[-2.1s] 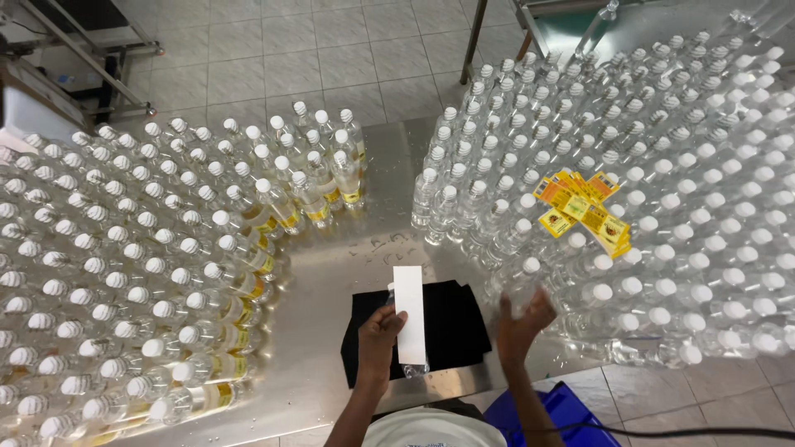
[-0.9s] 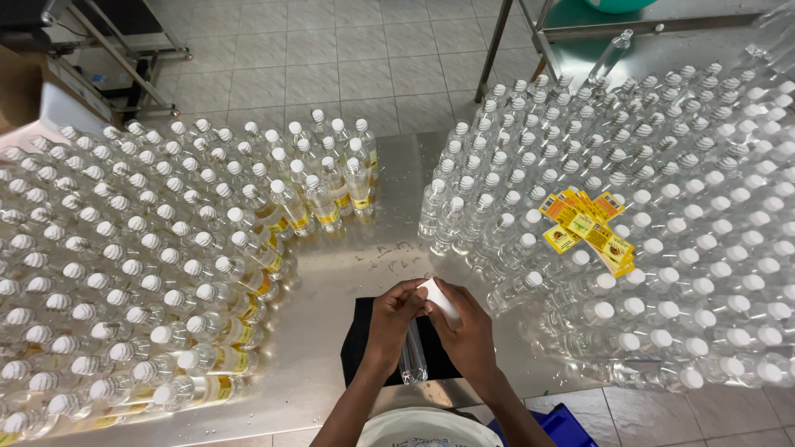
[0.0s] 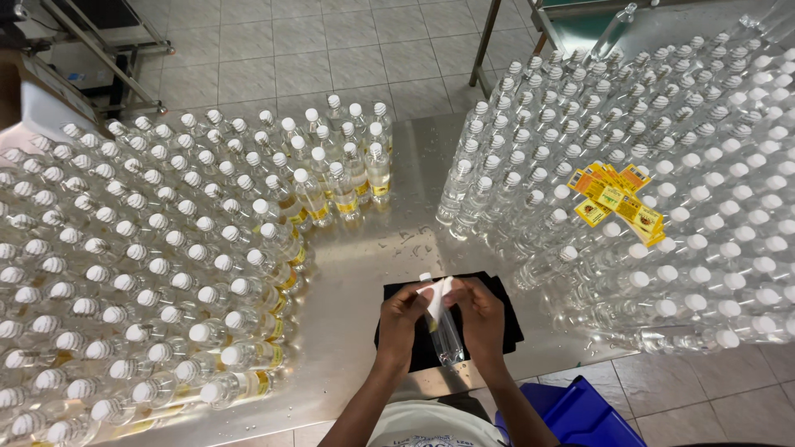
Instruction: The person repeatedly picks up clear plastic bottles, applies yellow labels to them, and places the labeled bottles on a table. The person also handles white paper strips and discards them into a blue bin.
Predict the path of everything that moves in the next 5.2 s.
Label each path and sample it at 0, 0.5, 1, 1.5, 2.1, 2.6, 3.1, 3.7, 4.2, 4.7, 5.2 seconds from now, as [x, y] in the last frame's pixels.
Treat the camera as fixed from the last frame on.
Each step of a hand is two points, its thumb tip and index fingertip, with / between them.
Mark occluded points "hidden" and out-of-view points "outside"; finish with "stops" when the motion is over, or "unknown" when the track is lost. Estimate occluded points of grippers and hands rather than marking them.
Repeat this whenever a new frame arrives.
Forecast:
yellow label: [435, 302] [396, 301] [436, 294] [487, 333] [500, 283] [444, 309] [434, 312] [445, 332] stops
white backing paper strip: [435, 299] [399, 313] [436, 294] [458, 293] [365, 339] [361, 358] stops
left hand: [431, 299]/[437, 293] [390, 285]/[383, 268] [427, 309]/[437, 289] [453, 288]/[459, 298] [333, 349]/[344, 352] [413, 319]/[442, 315] [431, 322]/[430, 322] [439, 345]/[436, 351] stops
right hand: [457, 292]/[448, 304] [469, 301]/[461, 290] [451, 301]/[445, 300] [492, 298]/[483, 293] [539, 279]/[529, 275] [504, 337]/[488, 339] [517, 311]/[507, 289] [458, 339]/[463, 337] [457, 342]/[462, 343] [458, 342]/[463, 345] [457, 352]/[467, 343]

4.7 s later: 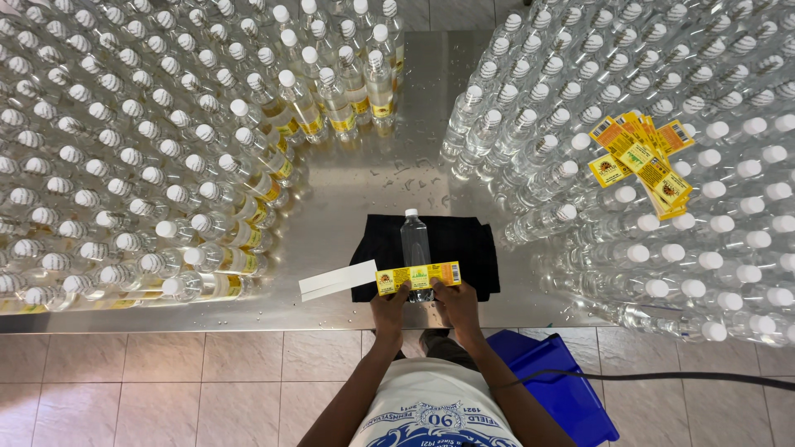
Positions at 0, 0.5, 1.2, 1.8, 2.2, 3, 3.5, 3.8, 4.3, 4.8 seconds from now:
clear plastic bottle: [416, 253] [416, 253] [383, 227] [339, 248] [308, 169] [296, 132] stops
clear plastic bottle: [538, 225] [538, 225] [538, 225] [538, 225] [538, 225] [538, 225] [531, 228] [472, 243] [419, 254] [420, 266]
yellow label: [419, 277] [418, 277] [415, 249] [362, 262] hidden hidden hidden hidden [303, 149] [303, 149]
yellow label: hidden hidden hidden hidden hidden hidden [642, 158] [649, 156] [515, 197] [443, 243]
white backing paper strip: hidden hidden hidden hidden hidden hidden hidden hidden [515, 197] [443, 243]
left hand: [415, 287]/[408, 292] [416, 286]/[408, 292] [402, 275]/[394, 251] [374, 271]/[362, 245] [278, 170]/[305, 168] [394, 202]/[388, 189] [553, 240]/[524, 211] [487, 252]/[462, 251] [439, 260]/[403, 249] [418, 217]/[417, 207]
right hand: [430, 284]/[437, 287] [425, 293]/[440, 286] [408, 283]/[447, 232] [363, 288]/[362, 241] [487, 284]/[488, 264] [639, 188]/[649, 168] [628, 180]/[635, 170] [649, 174]/[645, 168] [537, 211]/[529, 209] [461, 261]/[455, 246]

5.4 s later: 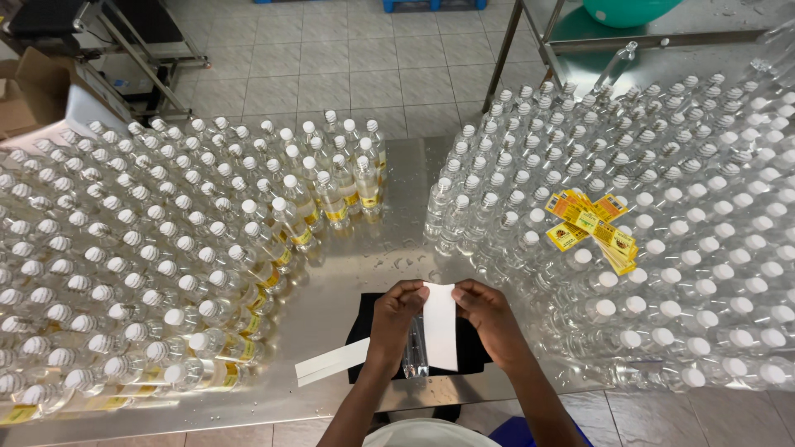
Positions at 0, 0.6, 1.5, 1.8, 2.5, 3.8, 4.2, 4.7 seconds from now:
yellow label: [440, 325] [474, 295] [476, 307] [458, 310] [413, 307] [367, 342] [398, 313] [390, 317]
white backing paper strip: [440, 325] [469, 296] [467, 310] [450, 305] [417, 320] [365, 317] [314, 350] [307, 365]
left hand: [427, 299]/[429, 294] [458, 296]/[462, 292] [464, 298]/[468, 292] [458, 307]/[461, 300] [408, 302]/[407, 286] [340, 306]/[349, 313] [264, 347]/[280, 349] [363, 324]/[395, 330]
right hand: [455, 301]/[451, 305] [472, 303]/[473, 287] [475, 310]/[471, 293] [470, 301]/[463, 292] [441, 304]/[434, 294] [371, 325]/[370, 315] [426, 306]/[422, 294] [432, 332]/[417, 334]

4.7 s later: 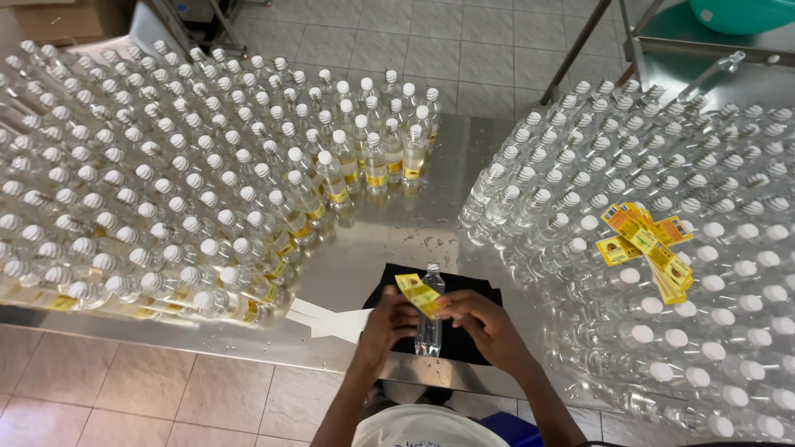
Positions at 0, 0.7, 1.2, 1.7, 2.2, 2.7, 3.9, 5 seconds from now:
clear plastic bottle: [430, 315] [430, 315] [430, 315] [430, 315] [430, 315] [430, 315] [372, 295] [333, 210]
yellow label: [420, 296] [435, 314] [429, 330] [430, 332] [429, 333] [431, 330] [390, 318] [338, 221]
left hand: [388, 295]/[418, 308] [431, 322]/[430, 332] [419, 336]/[407, 338] [425, 341]/[414, 348] [425, 340]/[414, 347] [426, 339]/[411, 341] [400, 327]/[390, 282] [367, 259]/[359, 250]
right hand: [459, 320]/[443, 319] [450, 346]/[450, 330] [439, 339]/[458, 336] [441, 340]/[456, 339] [442, 342]/[453, 342] [428, 344]/[455, 340] [378, 341]/[388, 291] [540, 254]/[587, 265]

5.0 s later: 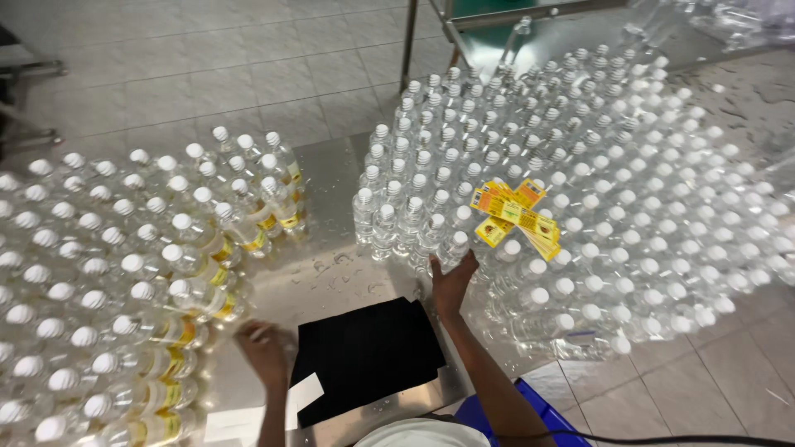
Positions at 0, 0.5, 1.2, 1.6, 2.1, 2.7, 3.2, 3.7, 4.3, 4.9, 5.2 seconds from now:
clear plastic bottle: [452, 255] [391, 331] [374, 348] stops
yellow label: hidden hidden [510, 209] [507, 205] [439, 287] [364, 340] [330, 380] [313, 382] [311, 382] [297, 387] [319, 386]
white backing paper strip: hidden hidden hidden hidden [434, 285] [367, 327] [342, 361] [327, 361] [328, 367] [313, 369] [331, 374]
left hand: [270, 333]/[257, 328] [354, 371]/[345, 357] [353, 365]/[338, 353] [344, 377]/[329, 367] [400, 317]/[398, 296] [353, 353]/[358, 335] [311, 382]/[318, 363] [299, 387]/[308, 369] [317, 399]/[319, 380] [266, 386]/[257, 360] [310, 385]/[283, 352]
right hand: [432, 257]/[475, 249] [383, 340]/[395, 318] [518, 227]/[519, 212] [508, 218]/[504, 210] [455, 281]/[447, 279] [364, 361]/[359, 330] [320, 401]/[321, 365] [306, 410]/[305, 374] [325, 390]/[322, 384] [376, 361]/[368, 365] [337, 382]/[337, 375]

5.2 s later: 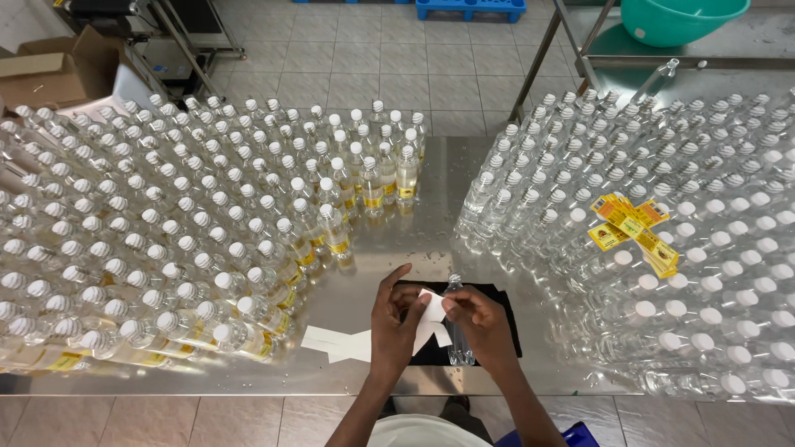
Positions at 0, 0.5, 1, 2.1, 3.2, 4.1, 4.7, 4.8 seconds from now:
yellow label: [431, 310] [430, 312] [431, 321] [410, 307] [458, 339] stops
white backing paper strip: [430, 317] [427, 316] [425, 309] [337, 329] stops
left hand: [428, 303]/[409, 273] [440, 321]/[442, 300] [417, 303]/[425, 299] [385, 310]/[413, 317] [453, 345]/[440, 347] stops
right hand: [446, 312]/[444, 310] [445, 310]/[438, 302] [438, 318]/[433, 305] [445, 332]/[434, 326] [472, 347]/[478, 357] [475, 348]/[479, 352] [472, 350]/[483, 346] [472, 351]/[485, 348]

